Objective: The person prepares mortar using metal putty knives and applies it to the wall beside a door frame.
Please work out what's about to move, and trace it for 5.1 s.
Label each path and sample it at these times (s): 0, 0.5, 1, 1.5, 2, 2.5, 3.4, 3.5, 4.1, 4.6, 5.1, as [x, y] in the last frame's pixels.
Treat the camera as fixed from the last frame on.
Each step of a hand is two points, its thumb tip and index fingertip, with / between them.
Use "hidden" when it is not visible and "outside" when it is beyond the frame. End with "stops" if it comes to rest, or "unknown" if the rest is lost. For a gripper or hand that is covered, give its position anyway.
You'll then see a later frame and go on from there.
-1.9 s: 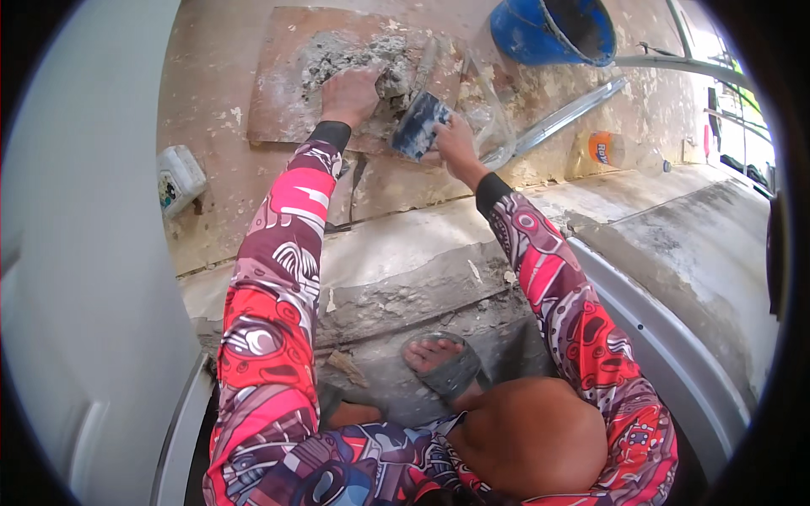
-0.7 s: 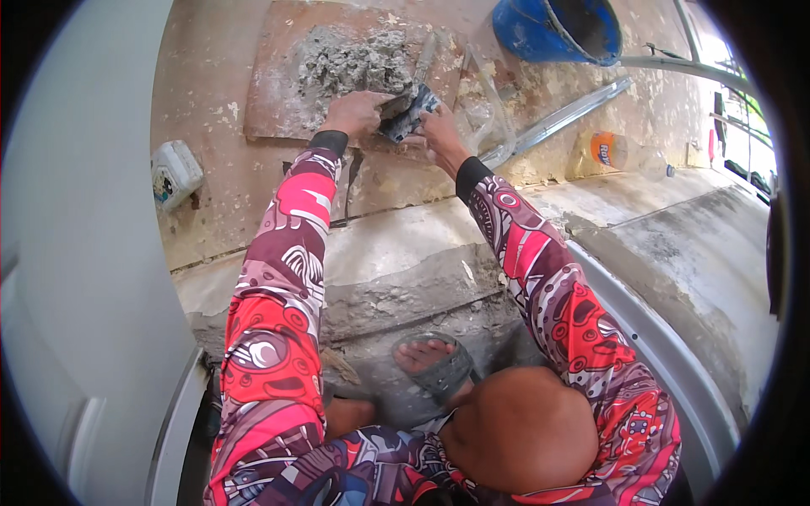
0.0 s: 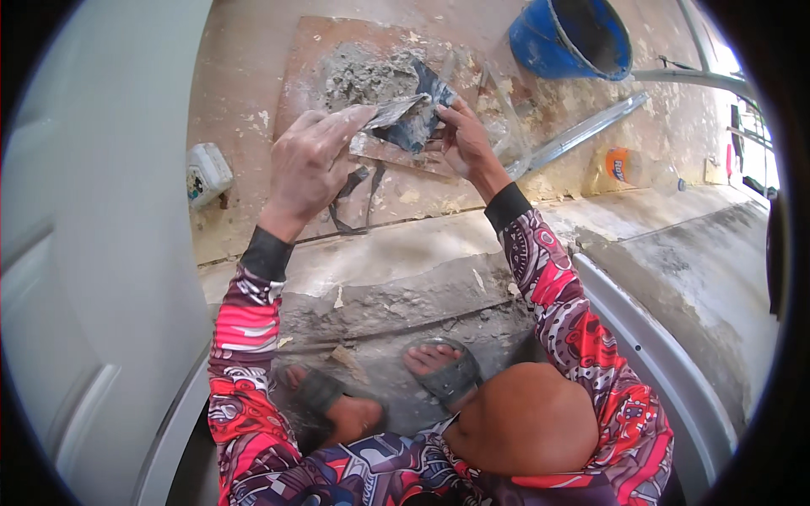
blue steel putty knife blade: [392, 114] [308, 165] [270, 153] [302, 245] [273, 361] [289, 385] [267, 404] [253, 422] [204, 467] outside [150, 505]
dark steel putty knife blade: [418, 111] [367, 144] [398, 120] [354, 179] [311, 268] [290, 324] [300, 314] [316, 313] [207, 412] outside [273, 505]
left hand: [347, 138]/[374, 109] [279, 198]/[296, 162] [278, 193]/[273, 163] [294, 276]/[294, 263] [269, 386]/[256, 376] [285, 402]/[278, 391] [259, 413]/[252, 395] [250, 433]/[239, 414] [226, 471]/[214, 466] [185, 500]/outside [161, 490]/outside
right hand: [439, 107]/[432, 97] [392, 131]/[367, 112] [447, 115]/[433, 102] [410, 173]/[394, 155] [349, 261]/[337, 238] [308, 320]/[302, 309] [309, 303]/[309, 303] [315, 307]/[300, 299] [221, 456]/[206, 433] outside outside

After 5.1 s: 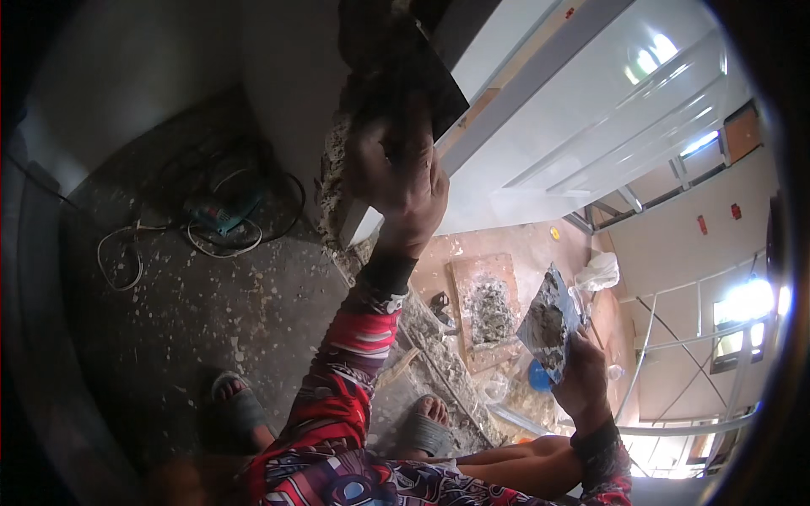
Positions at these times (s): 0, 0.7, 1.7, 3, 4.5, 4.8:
blue steel putty knife blade: [415, 89] [414, 90] [362, 129] [327, 118] [360, 107] [368, 92]
dark steel putty knife blade: [549, 321] [564, 342] [569, 319] [572, 314] [564, 304] [569, 320]
left hand: [413, 139]/[420, 99] [418, 136]/[426, 89] [366, 173]/[364, 156] [330, 151]/[331, 137] [344, 166]/[348, 131] [340, 129]/[345, 116]
right hand: [576, 333]/[558, 315] [593, 352]/[575, 326] [582, 360]/[578, 336] [587, 340]/[581, 311] [567, 324]/[557, 300] [584, 338]/[575, 306]

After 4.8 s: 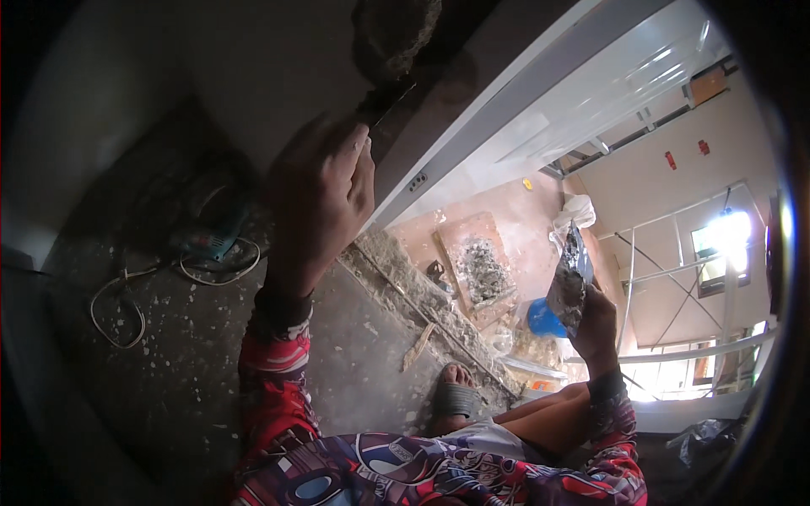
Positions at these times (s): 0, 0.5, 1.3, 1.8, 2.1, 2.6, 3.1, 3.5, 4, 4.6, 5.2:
blue steel putty knife blade: [383, 104] [398, 97] [368, 219] [411, 250] [427, 270] [405, 285] [404, 285] [346, 205] [390, 146] [368, 162] [364, 136]
dark steel putty knife blade: [571, 278] [570, 292] [477, 259] [466, 253] [463, 250] [448, 260] [441, 259] [423, 265] [486, 285] [493, 277] [496, 283]
left hand: [358, 145]/[363, 132] [376, 137]/[387, 121] [350, 255]/[345, 240] [388, 272]/[388, 259] [396, 284]/[409, 272] [395, 290]/[397, 284] [391, 284]/[399, 271] [348, 238]/[334, 222] [385, 178]/[399, 141] [375, 202]/[384, 181] [368, 174]/[368, 163]
right hand: [587, 292]/[574, 265] [584, 300]/[572, 287] [513, 267]/[501, 251] [499, 263]/[490, 251] [491, 260]/[481, 246] [466, 256]/[455, 249] [456, 257]/[448, 257] [457, 260]/[446, 258] [520, 280]/[504, 273] [527, 275]/[513, 263] [530, 282]/[516, 272]

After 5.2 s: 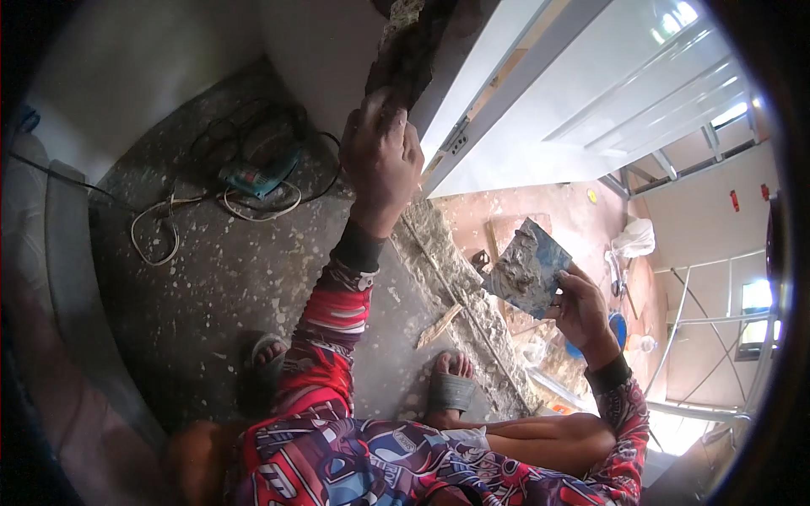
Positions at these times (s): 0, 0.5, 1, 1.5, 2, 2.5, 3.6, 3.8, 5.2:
blue steel putty knife blade: [397, 82] [388, 78] [366, 80] [439, 198] [488, 252] [505, 213] [515, 258] [521, 238] [456, 241]
dark steel putty knife blade: [528, 268] [526, 272] [528, 272] [520, 256] [529, 267] [527, 275] [540, 265] [528, 273] [548, 320]
left hand: [399, 118]/[400, 108] [376, 108]/[373, 105] [353, 108]/[346, 108] [407, 188]/[416, 182] [495, 231]/[500, 242] [490, 228]/[481, 235] [503, 265]/[507, 258] [507, 247]/[512, 240] [459, 227]/[462, 227]
right hand: [564, 274]/[552, 261] [563, 279]/[549, 262] [562, 280]/[549, 264] [554, 266]/[540, 251] [548, 282]/[547, 278] [546, 288]/[542, 282] [538, 294]/[544, 272] [529, 308]/[533, 285] [564, 335]/[564, 326]

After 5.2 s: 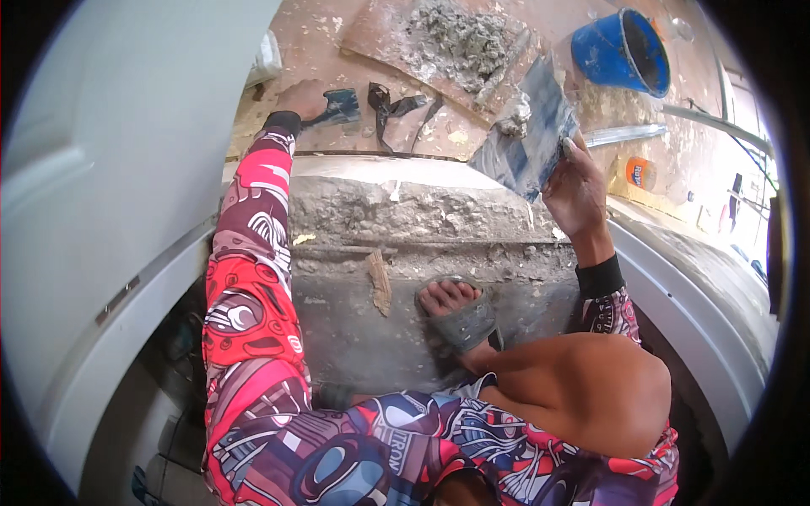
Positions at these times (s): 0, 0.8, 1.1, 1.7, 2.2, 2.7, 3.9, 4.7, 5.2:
blue steel putty knife blade: [335, 109] [368, 117] [337, 126] [349, 88] [308, 190] [280, 269] [168, 394] [75, 388] [126, 407]
dark steel putty knife blade: [525, 132] [517, 119] [497, 112] [419, 103] [386, 136] [365, 144] [383, 202] [397, 251] [394, 245]
left hand: [318, 98]/[325, 88] [356, 109]/[368, 101] [334, 114]/[348, 107] [327, 129]/[317, 114] [295, 252]/[289, 226] [275, 296]/[275, 293] [195, 405]/[189, 400] [104, 368]/[79, 403] [153, 397]/[136, 421]
right hand: [571, 143]/[560, 124] [560, 128]/[542, 106] [542, 121]/[528, 107] [464, 107]/[457, 101] [441, 133]/[434, 127] [431, 150]/[419, 135] [439, 192]/[402, 160] [448, 242]/[422, 224] [445, 237]/[423, 223]

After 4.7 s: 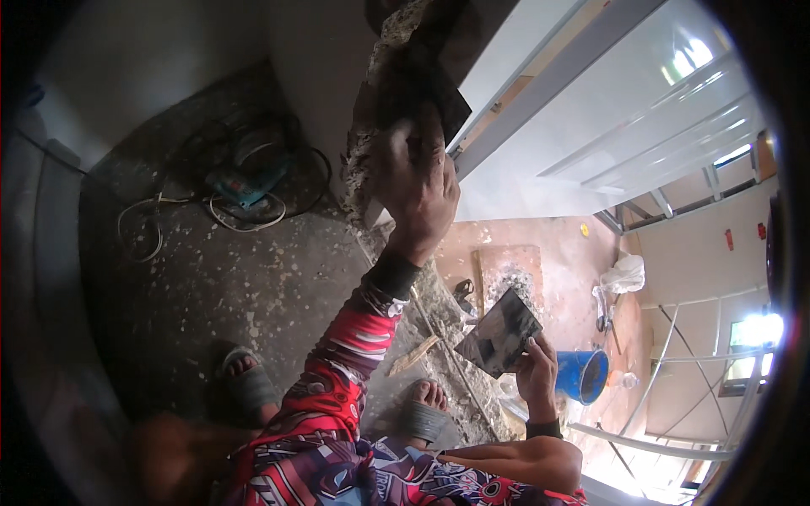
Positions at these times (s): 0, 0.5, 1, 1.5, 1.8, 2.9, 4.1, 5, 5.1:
blue steel putty knife blade: [421, 101] [396, 162] [362, 189] [366, 123] [358, 109] [361, 105] [362, 186] [408, 114] [425, 111]
dark steel putty knife blade: [499, 333] [499, 330] [494, 327] [490, 328] [492, 330] [491, 329] [485, 327] [490, 318] [492, 318]
left hand: [429, 152]/[432, 108] [392, 197]/[397, 173] [356, 217]/[351, 201] [352, 152]/[344, 151] [351, 129]/[344, 129] [354, 119]/[343, 128] [356, 214]/[350, 216] [398, 95]/[399, 115] [413, 86]/[410, 111]
right hand: [531, 339]/[523, 329] [529, 338]/[524, 329] [527, 334]/[519, 321] [521, 335]/[515, 330] [525, 337]/[517, 328] [521, 337]/[518, 338] [516, 335]/[513, 334] [518, 325]/[515, 329] [521, 324]/[517, 328]

